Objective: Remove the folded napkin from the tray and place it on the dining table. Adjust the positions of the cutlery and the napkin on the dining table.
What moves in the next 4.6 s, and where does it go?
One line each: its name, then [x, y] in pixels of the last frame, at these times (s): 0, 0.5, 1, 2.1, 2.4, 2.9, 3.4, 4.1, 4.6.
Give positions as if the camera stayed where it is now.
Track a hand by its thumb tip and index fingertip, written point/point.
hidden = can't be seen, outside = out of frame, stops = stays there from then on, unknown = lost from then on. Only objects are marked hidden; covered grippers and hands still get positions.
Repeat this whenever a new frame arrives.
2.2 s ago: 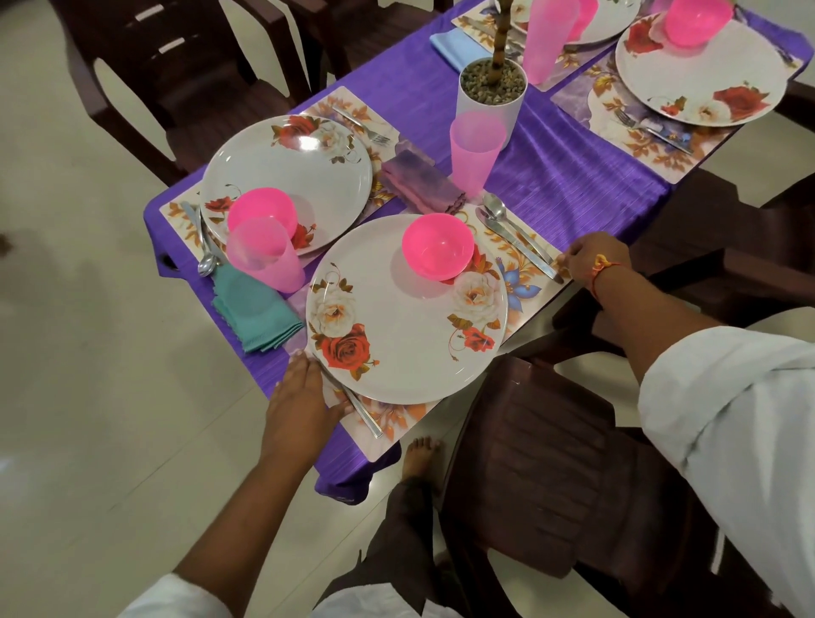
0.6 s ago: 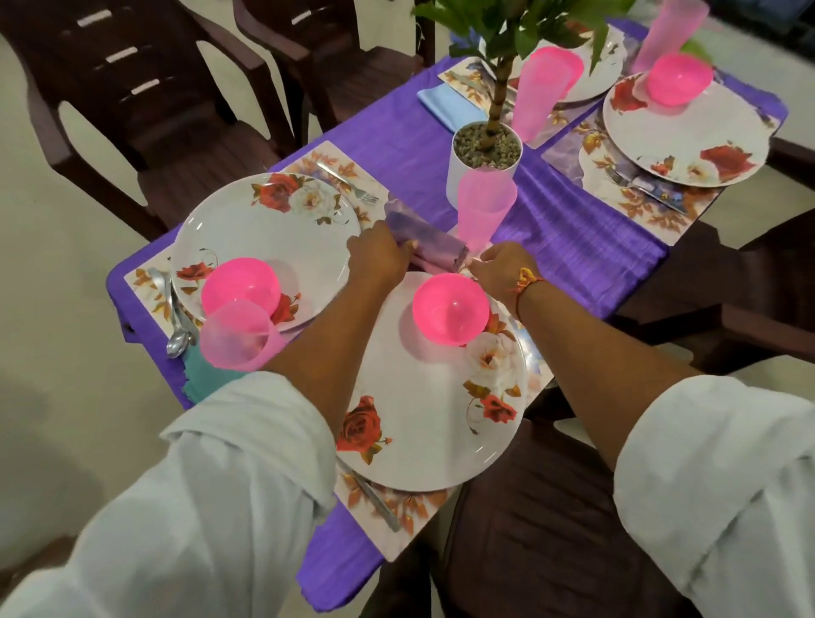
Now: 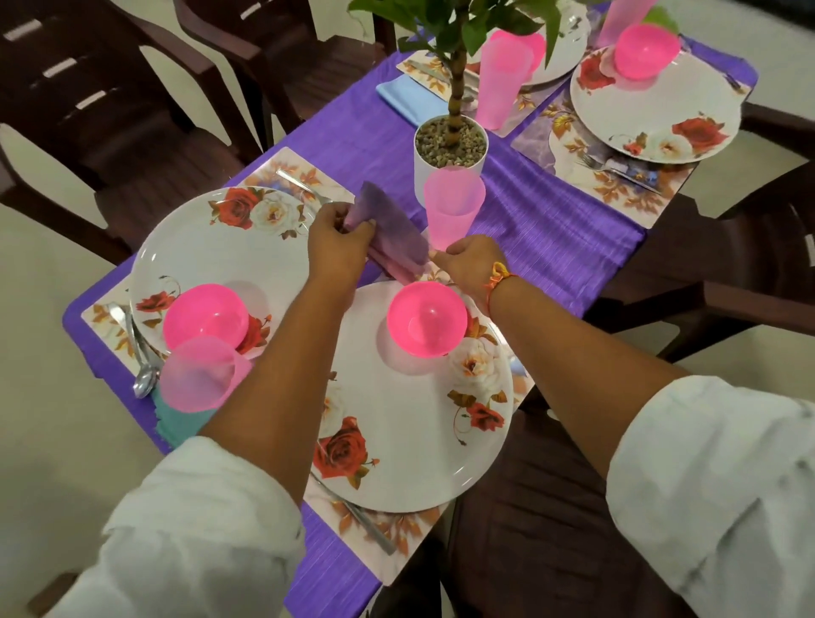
folded purple napkin: [388, 232] [491, 250] [521, 223] [529, 246] stops
brown plastic armchair: [560, 535] [560, 535] [560, 535] [560, 535] [560, 535] [727, 608] [688, 592] [659, 559] [677, 552]
left hand: [364, 226]/[358, 214] [456, 253]/[429, 236] [434, 249]/[426, 234] [546, 466]/[525, 420] outside outside outside [445, 607]/[471, 572] outside
right hand: [430, 250]/[444, 269] [516, 252]/[510, 253] [542, 221]/[536, 220] [586, 413]/[611, 362] outside/[654, 551] outside outside outside outside

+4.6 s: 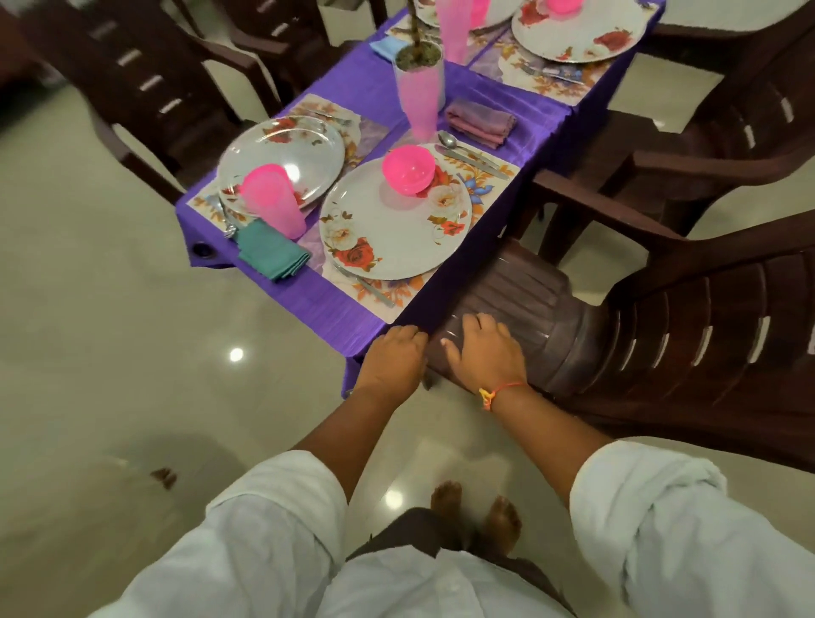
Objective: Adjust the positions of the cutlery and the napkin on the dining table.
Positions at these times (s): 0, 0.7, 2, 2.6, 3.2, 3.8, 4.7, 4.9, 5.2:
left hand: [422, 358]/[422, 340] [223, 280]/[212, 253] [256, 111]/[272, 104] [241, 97]/[258, 95] [333, 110]/[339, 108] [331, 114]/[339, 114] [339, 111]/[345, 113] [339, 109]/[347, 111] [340, 105]/[347, 105]
right hand: [446, 340]/[466, 327] [260, 256]/[297, 251] [255, 96]/[282, 112] [198, 201]/[199, 209] [223, 217]/[228, 227] [209, 224]/[211, 230] [213, 227]/[214, 234] [213, 224]/[214, 231] [215, 218]/[217, 226]

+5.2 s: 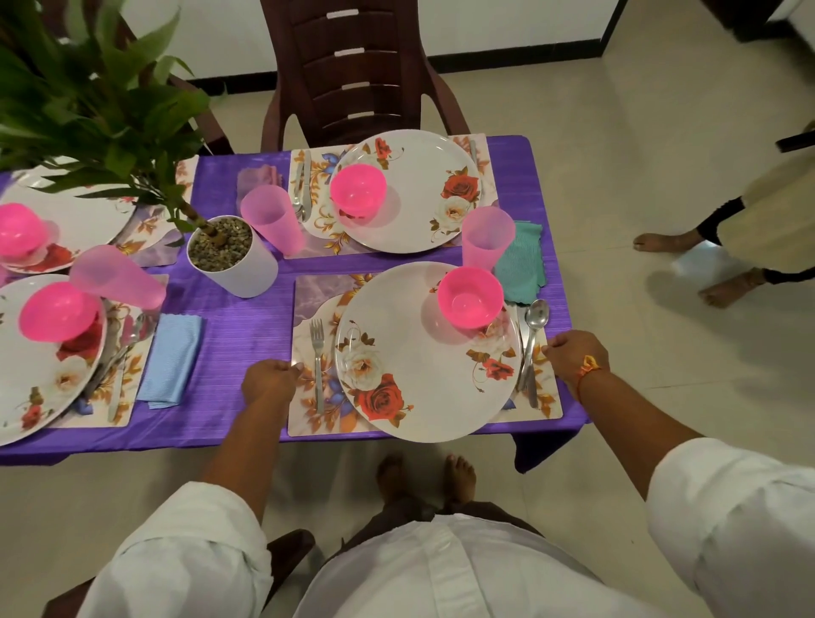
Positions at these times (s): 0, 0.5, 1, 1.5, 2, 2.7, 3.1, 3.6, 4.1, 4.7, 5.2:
folded teal napkin: [522, 264] [522, 264] [505, 262] [500, 266] [501, 265] [570, 286] [553, 356] [542, 351] [538, 346] [546, 340] [540, 329]
floral placemat: [423, 350] [401, 353] stops
steel spoon: [531, 335] [531, 335] [531, 335] [531, 335] [531, 335] [531, 335] [517, 324] [506, 314] [498, 307] stops
left hand: [301, 362]/[290, 369] [279, 362]/[268, 369] [289, 356]/[273, 353] [304, 340]/[290, 339] [358, 338]/[348, 330] [504, 389]/[522, 361] [504, 388]/[521, 340] [495, 385]/[504, 342] [507, 377]/[507, 339] [530, 351]/[530, 332] [526, 352]/[526, 350]
right hand: [546, 347]/[548, 348] [524, 351]/[527, 356] [519, 262]/[547, 260] [507, 249]/[521, 245] [507, 245]/[528, 240] [581, 269]/[585, 262] [559, 333]/[577, 321] [550, 332]/[572, 315] [539, 335]/[587, 310] [559, 346]/[561, 331] [540, 355]/[552, 334]

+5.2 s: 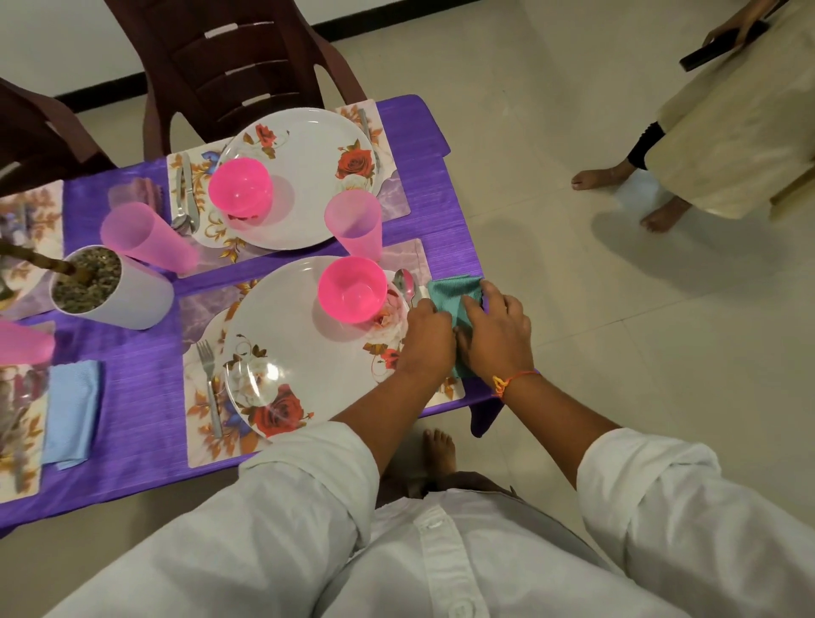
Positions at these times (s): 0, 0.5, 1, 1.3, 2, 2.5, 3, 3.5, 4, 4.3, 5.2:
floral placemat: [22, 427] [22, 427] [22, 427] [22, 427] [22, 427] [22, 427] [22, 427] [22, 427] [22, 427] [22, 427] outside
steel fork: [210, 386] [210, 386] [196, 371] [199, 366] [194, 367] [197, 376] stops
steel spoon: [22, 398] [22, 398] [22, 398] [22, 398] [22, 398] [22, 398] [22, 398] [22, 398] outside [3, 440] [12, 385]
left hand: [444, 327]/[444, 325] [251, 380]/[236, 373] [219, 381]/[223, 389] [228, 379]/[224, 386] [213, 385]/[213, 388] [154, 419]/[138, 416] [18, 439]/[14, 432] outside outside outside outside
right hand: [458, 327]/[468, 302] [397, 321]/[404, 327] [404, 306]/[400, 279] [404, 302]/[402, 292] [384, 305]/[392, 298] [211, 375]/[226, 356] [72, 408]/[98, 396] outside/[15, 409] outside outside outside/[1, 406]

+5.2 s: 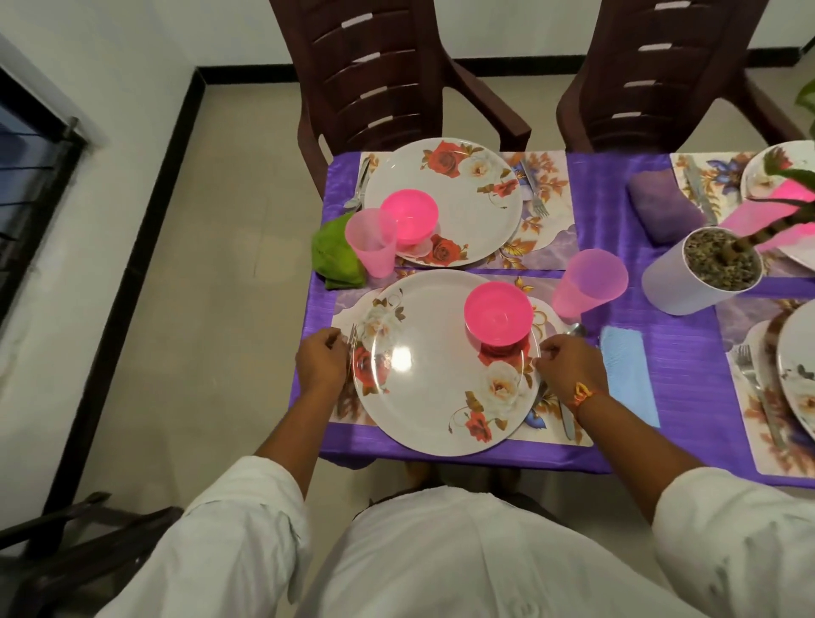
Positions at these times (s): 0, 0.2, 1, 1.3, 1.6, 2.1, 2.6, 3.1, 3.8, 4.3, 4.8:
folded light blue napkin: [629, 375] [629, 375] [629, 375] [629, 375] [629, 375] [629, 375] [629, 375] [629, 375] [629, 375] [637, 369] [608, 372]
steel spoon: [569, 336] [569, 336] [569, 336] [569, 336] [569, 336] [553, 339] [559, 343] [559, 351] [561, 358] stops
steel fork: [353, 344] [353, 344] [353, 344] [353, 344] [341, 348] [333, 338] [336, 337] [337, 339] [321, 346] stops
left hand: [340, 340]/[340, 336] [332, 340]/[330, 339] [323, 345]/[317, 356] [331, 349]/[323, 348] [336, 355]/[334, 354] [337, 346]/[338, 351] [350, 354]/[340, 346] [351, 355]/[340, 348] [336, 331]/[329, 322] [355, 336]/[346, 326] [370, 335]/[358, 329]
right hand: [541, 354]/[541, 347] [543, 356]/[542, 351] [526, 355]/[529, 364] [524, 355]/[528, 364] [527, 354]/[530, 364] [550, 346]/[551, 361] [538, 364]/[557, 365] [547, 377]/[565, 371] [450, 345]/[460, 335] [595, 346]/[607, 345] [611, 368]/[633, 358]

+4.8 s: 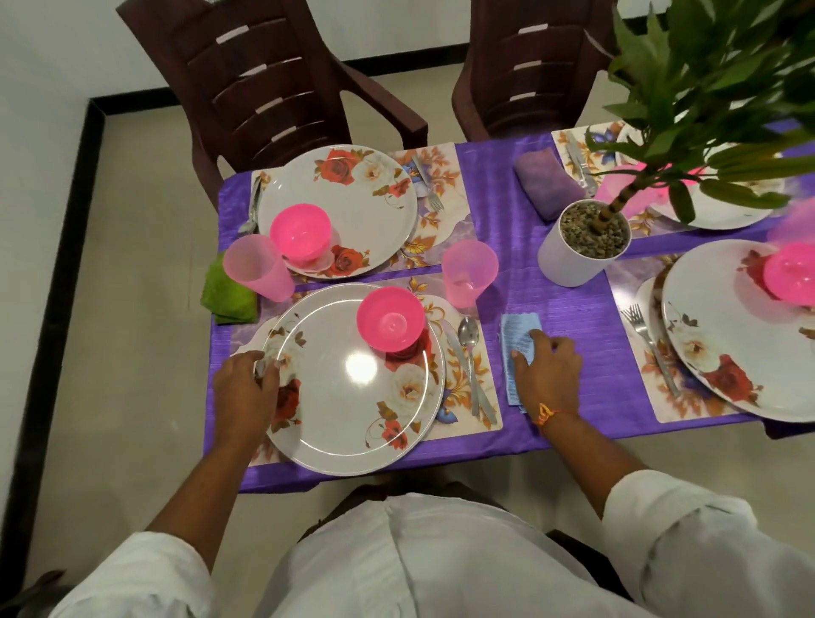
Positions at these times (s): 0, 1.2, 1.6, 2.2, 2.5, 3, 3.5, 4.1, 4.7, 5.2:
folded green napkin: [228, 292] [228, 292] [228, 292] [228, 292] [228, 292] [228, 292] [227, 268] [232, 275] stops
white floral plate: [337, 212] [337, 212] [337, 212] [337, 212] [337, 212] [337, 212] [337, 212] [335, 210] [352, 224] [366, 225]
translucent pink tumbler: [259, 268] [259, 268] [259, 268] [259, 268] [259, 268] [259, 268] [259, 268] [259, 266] [271, 269] [276, 264]
left hand: [273, 362]/[262, 357] [250, 368]/[218, 339] [161, 390]/[163, 346] [98, 356]/[123, 303] [149, 294]/[183, 255] [228, 214]/[261, 192] [244, 188]/[271, 174] [286, 168]/[304, 150] [326, 149]/[329, 152] [341, 151]/[345, 154]
right hand: [516, 350]/[537, 336] [311, 375]/[338, 322] [181, 383]/[232, 348] [160, 350]/[213, 349] [194, 327]/[232, 329] [225, 297]/[246, 309] [207, 255]/[210, 275] [226, 243]/[256, 283] [246, 239]/[274, 275] [253, 233]/[280, 269]

